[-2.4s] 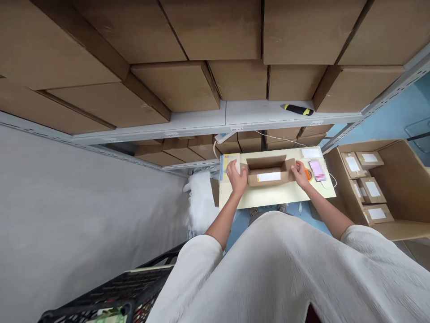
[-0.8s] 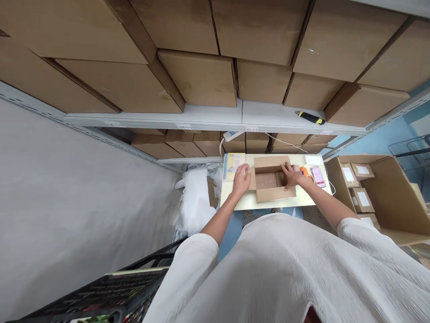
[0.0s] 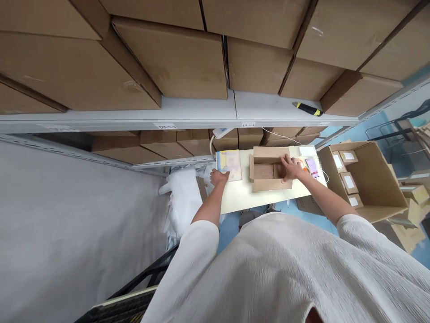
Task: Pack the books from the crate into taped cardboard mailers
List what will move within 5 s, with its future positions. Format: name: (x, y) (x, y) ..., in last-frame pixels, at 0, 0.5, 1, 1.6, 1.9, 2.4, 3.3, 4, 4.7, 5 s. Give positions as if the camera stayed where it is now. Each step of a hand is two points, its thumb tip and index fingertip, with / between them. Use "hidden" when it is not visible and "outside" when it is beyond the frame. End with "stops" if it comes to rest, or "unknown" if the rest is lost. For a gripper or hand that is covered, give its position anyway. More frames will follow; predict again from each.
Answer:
pastel book with blue spine: (229, 165) (230, 166) (231, 167) (288, 157) (289, 165) (287, 168) (287, 168) hidden hidden hidden
right hand: (281, 183)/(278, 156) (281, 183)/(279, 156) (280, 183)/(277, 156) (279, 179)/(283, 155) (281, 178)/(288, 156) (282, 178)/(291, 158) (288, 166)/(290, 152) (284, 175)/(282, 166) (298, 172)/(299, 169) (297, 174)/(297, 172)

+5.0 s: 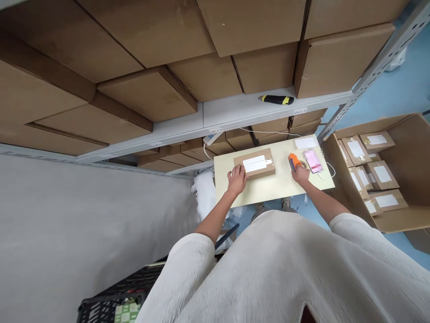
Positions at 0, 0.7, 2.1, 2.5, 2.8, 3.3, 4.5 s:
orange and blue tape dispenser: (294, 162) (279, 152) (260, 156) (260, 156) (255, 157) (246, 157) (245, 158)
left hand: (246, 176)/(247, 166) (243, 173)/(245, 163) (245, 158)/(243, 154) (251, 157)/(244, 153) (245, 160)/(237, 153) (236, 159)/(228, 154) (238, 166)/(232, 163)
right hand: (293, 170)/(295, 168) (286, 153)/(286, 154) (269, 164)/(269, 156) (267, 164)/(268, 156) (268, 164)/(265, 156) (260, 164)/(259, 155) (260, 164)/(258, 154)

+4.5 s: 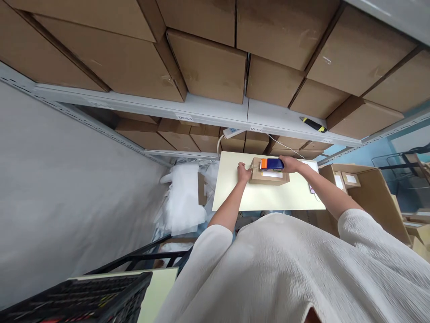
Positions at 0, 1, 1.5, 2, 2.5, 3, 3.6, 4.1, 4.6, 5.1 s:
orange and blue tape dispenser: (271, 164) (284, 165) (306, 171) (293, 172) (292, 173) (297, 171) (289, 127) (278, 118) stops
left hand: (249, 169)/(245, 165) (256, 173)/(259, 160) (255, 173)/(258, 159) (255, 173)/(258, 161) (256, 173)/(259, 161) (255, 173)/(260, 162) (256, 174)/(261, 165) (256, 174)/(261, 167) (266, 179)/(275, 173) (296, 183)/(301, 181)
right hand: (279, 173)/(278, 164) (291, 173)/(289, 166) (315, 178)/(313, 173) (302, 179)/(298, 172) (300, 178)/(295, 170) (295, 180)/(302, 174) (294, 136)/(293, 125) (284, 122)/(283, 114) (313, 168)/(310, 164) (312, 183)/(309, 178)

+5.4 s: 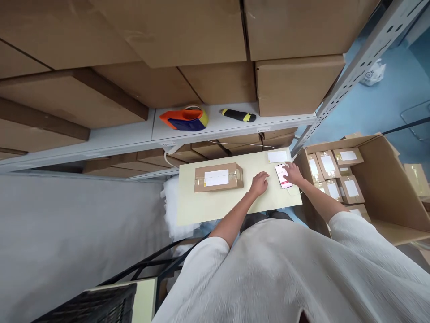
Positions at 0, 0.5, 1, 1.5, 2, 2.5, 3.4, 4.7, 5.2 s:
white shipping label: hidden hidden (277, 156) (282, 152) (281, 153) (281, 153) (279, 155) (241, 161) (220, 171)
left hand: (264, 181)/(270, 177) (272, 176)/(276, 171) (278, 167)/(281, 163) (281, 157)/(281, 154) (278, 159)/(279, 154) (277, 159)/(279, 154) (268, 159)/(270, 155) (223, 161)/(225, 157) (207, 171)/(205, 167)
right hand: (284, 176)/(282, 168) (282, 173)/(282, 163) (286, 164)/(284, 159) (284, 155)/(286, 154) (282, 157)/(285, 156) (281, 157)/(285, 156) (290, 158)/(286, 158) (249, 160)/(250, 158) (227, 172)/(229, 164)

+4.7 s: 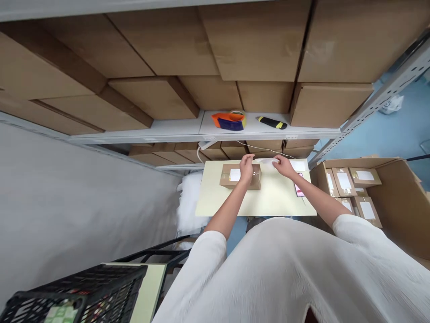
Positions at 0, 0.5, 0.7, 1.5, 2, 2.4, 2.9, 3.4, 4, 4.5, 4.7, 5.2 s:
small cardboard mailer box: (240, 177) (240, 177) (240, 177) (242, 179) (242, 178) (241, 178) (242, 178) (242, 177) (242, 178) (260, 179) (277, 187) (338, 223)
white shipping label: (265, 162) (245, 168) (242, 171) (242, 176) (242, 176) (242, 176) (242, 177) (243, 177) (242, 177) (261, 179) (278, 186) (341, 223)
left hand: (250, 159)/(253, 156) (234, 167)/(233, 163) (232, 172)/(230, 165) (232, 177)/(230, 171) (232, 177)/(233, 171) (231, 181)/(239, 176) (237, 186)/(238, 172) (233, 182)/(226, 170) (231, 183)/(227, 171) (248, 182)/(246, 170) (264, 189)/(263, 176) (321, 219)/(325, 205)
right hand: (272, 162)/(273, 161) (252, 170)/(253, 164) (251, 172)/(254, 166) (251, 176)/(253, 172) (252, 177)/(251, 173) (247, 179)/(247, 175) (240, 185)/(247, 172) (249, 183)/(259, 171) (251, 184)/(259, 171) (272, 188)/(280, 176) (290, 197)/(300, 185) (355, 240)/(370, 231)

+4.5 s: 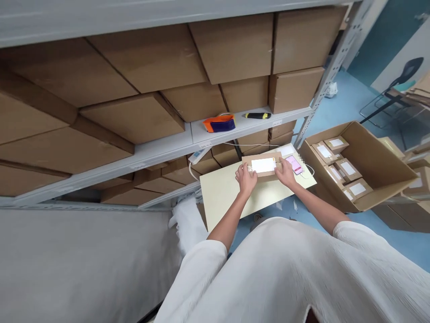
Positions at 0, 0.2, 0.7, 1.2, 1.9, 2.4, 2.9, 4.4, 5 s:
small cardboard mailer box: (263, 166) (281, 167) (343, 175) (370, 174) (360, 162) (349, 165) (340, 168) (357, 175) (357, 175)
white shipping label: (263, 165) (281, 165) (340, 173) (369, 173) (358, 162) (348, 166) (339, 168) (358, 174) (358, 174)
left hand: (254, 172)/(247, 162) (270, 172)/(265, 162) (323, 176)/(321, 165) (347, 172)/(350, 163) (340, 158)/(346, 155) unknown
right hand: (276, 168)/(279, 157) (293, 169)/(297, 157) (351, 180)/(357, 170) (375, 186)/(384, 179) (364, 175)/(370, 176) unknown

